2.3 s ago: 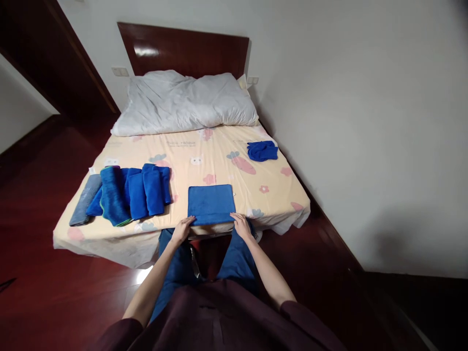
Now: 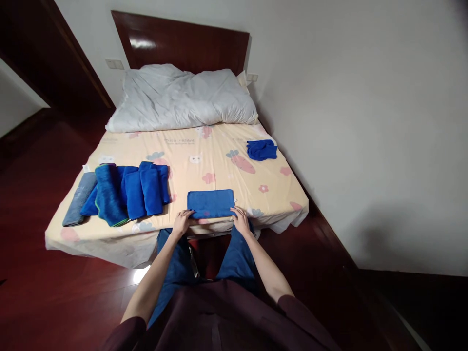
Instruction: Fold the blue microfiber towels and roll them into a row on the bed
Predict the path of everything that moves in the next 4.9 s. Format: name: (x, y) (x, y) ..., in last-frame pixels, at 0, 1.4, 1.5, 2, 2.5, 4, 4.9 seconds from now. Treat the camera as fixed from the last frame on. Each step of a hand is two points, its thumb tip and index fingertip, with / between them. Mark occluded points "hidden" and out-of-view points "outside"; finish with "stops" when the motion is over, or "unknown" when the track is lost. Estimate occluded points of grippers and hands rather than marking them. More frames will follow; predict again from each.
left hand: (188, 219)/(195, 211) (187, 213)/(188, 207) (192, 217)/(194, 207) (190, 216)/(196, 208) (187, 217)/(190, 210) (193, 220)/(192, 210) (195, 194)/(196, 194)
right hand: (235, 216)/(229, 209) (234, 209)/(233, 202) (231, 213)/(228, 205) (233, 212)/(225, 205) (231, 212)/(229, 208) (226, 212)/(222, 204) (224, 213)/(221, 206)

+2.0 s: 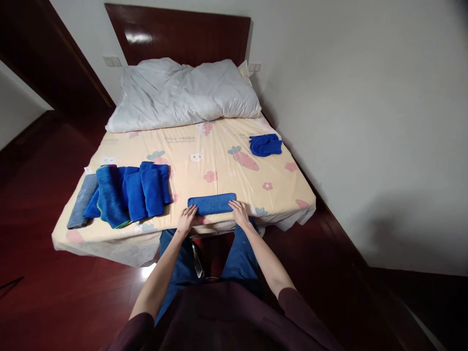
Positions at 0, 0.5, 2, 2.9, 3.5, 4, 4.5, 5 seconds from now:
steel-blue microfiber towel: (212, 204) (211, 209) (209, 209) (209, 202) (174, 187) (171, 189) (174, 182) (176, 177)
left hand: (192, 217)/(198, 208) (189, 218)/(191, 211) (194, 221)/(193, 210) (196, 194)/(197, 194) (172, 177)/(174, 174) (171, 180)/(171, 177) (169, 179)/(146, 157) (182, 185)/(186, 179)
right hand: (235, 212)/(227, 204) (234, 212)/(231, 207) (228, 212)/(224, 204) (227, 212)/(223, 206) (174, 206)/(179, 203) (171, 205)/(175, 203) unknown

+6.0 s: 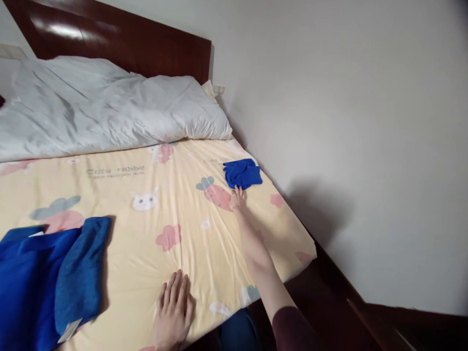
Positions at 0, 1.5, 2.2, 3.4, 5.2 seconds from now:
royal-blue microfiber towel: (243, 174) outside outside hidden hidden
left hand: (187, 299)/(188, 277) (180, 308)/(185, 289) unknown
right hand: (231, 199)/(228, 192) outside unknown

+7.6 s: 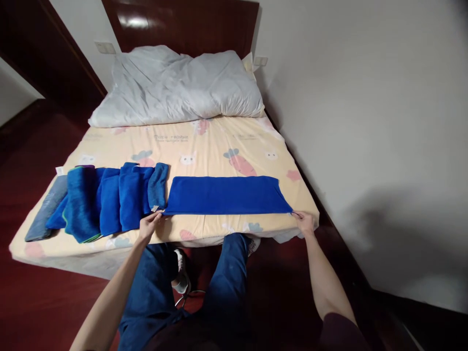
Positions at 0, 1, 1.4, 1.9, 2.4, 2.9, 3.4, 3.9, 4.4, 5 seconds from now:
left hand: (162, 214)/(163, 212) (216, 217)/(217, 204) (192, 215)/(188, 202) (189, 215)/(185, 203) (189, 216)/(186, 203) (189, 216)/(186, 202) (189, 216)/(186, 202) (189, 216)/(186, 203) (188, 217)/(186, 203) (217, 201)/(218, 190)
right hand: (293, 214)/(291, 214) (215, 211)/(214, 199) (247, 206)/(249, 196) (271, 201)/(277, 195) (215, 200)/(214, 190) (262, 186)/(263, 178) (281, 180)/(282, 180) (268, 184)/(270, 177) (249, 192)/(257, 184) (243, 198)/(248, 192)

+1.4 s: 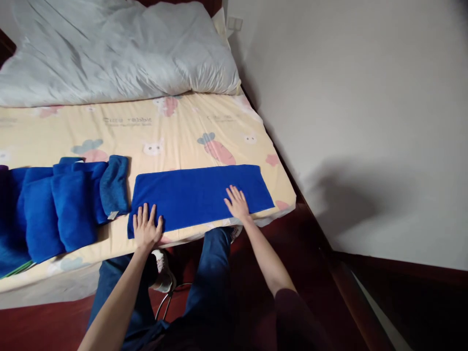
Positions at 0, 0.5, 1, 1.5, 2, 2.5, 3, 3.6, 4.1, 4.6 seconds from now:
royal-blue microfiber towel: (199, 197) (199, 197) (199, 197) (199, 197) (199, 195) (199, 194) (199, 194) (199, 194) (199, 194) (216, 193)
left hand: (163, 218)/(157, 204) (159, 219)/(153, 205) (160, 219)/(154, 205) (159, 219)/(154, 204) (160, 219)/(154, 204) (160, 219)/(155, 204) (159, 220)/(155, 205) (193, 198)/(193, 185) (150, 183)/(149, 175) (143, 174)/(144, 170)
right hand: (227, 199)/(228, 188) (251, 191)/(257, 183) (190, 197)/(188, 185) (241, 175)/(242, 166) (260, 167)/(261, 167) (247, 173)/(249, 165) (227, 183)/(235, 174) (221, 191)/(226, 183) stops

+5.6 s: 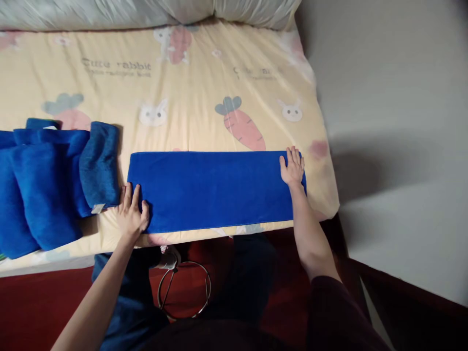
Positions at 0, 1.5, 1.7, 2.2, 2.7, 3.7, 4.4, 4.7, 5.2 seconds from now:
royal-blue microfiber towel: (215, 190) (215, 190) (215, 190) (215, 190) (218, 191) (221, 195) (260, 249) hidden hidden
left hand: (146, 201)/(138, 184) (203, 291)/(201, 284) (193, 296)/(191, 292) (204, 272)/(207, 266) (221, 159)/(225, 153) (227, 148)/(227, 142) (264, 98)/(245, 99) unknown
right hand: (284, 158)/(289, 148) (231, 263)/(231, 244) (223, 258)/(224, 237) (223, 248)/(225, 225) (220, 243)/(225, 223) (217, 249)/(223, 229) (406, 344)/(356, 263) unknown

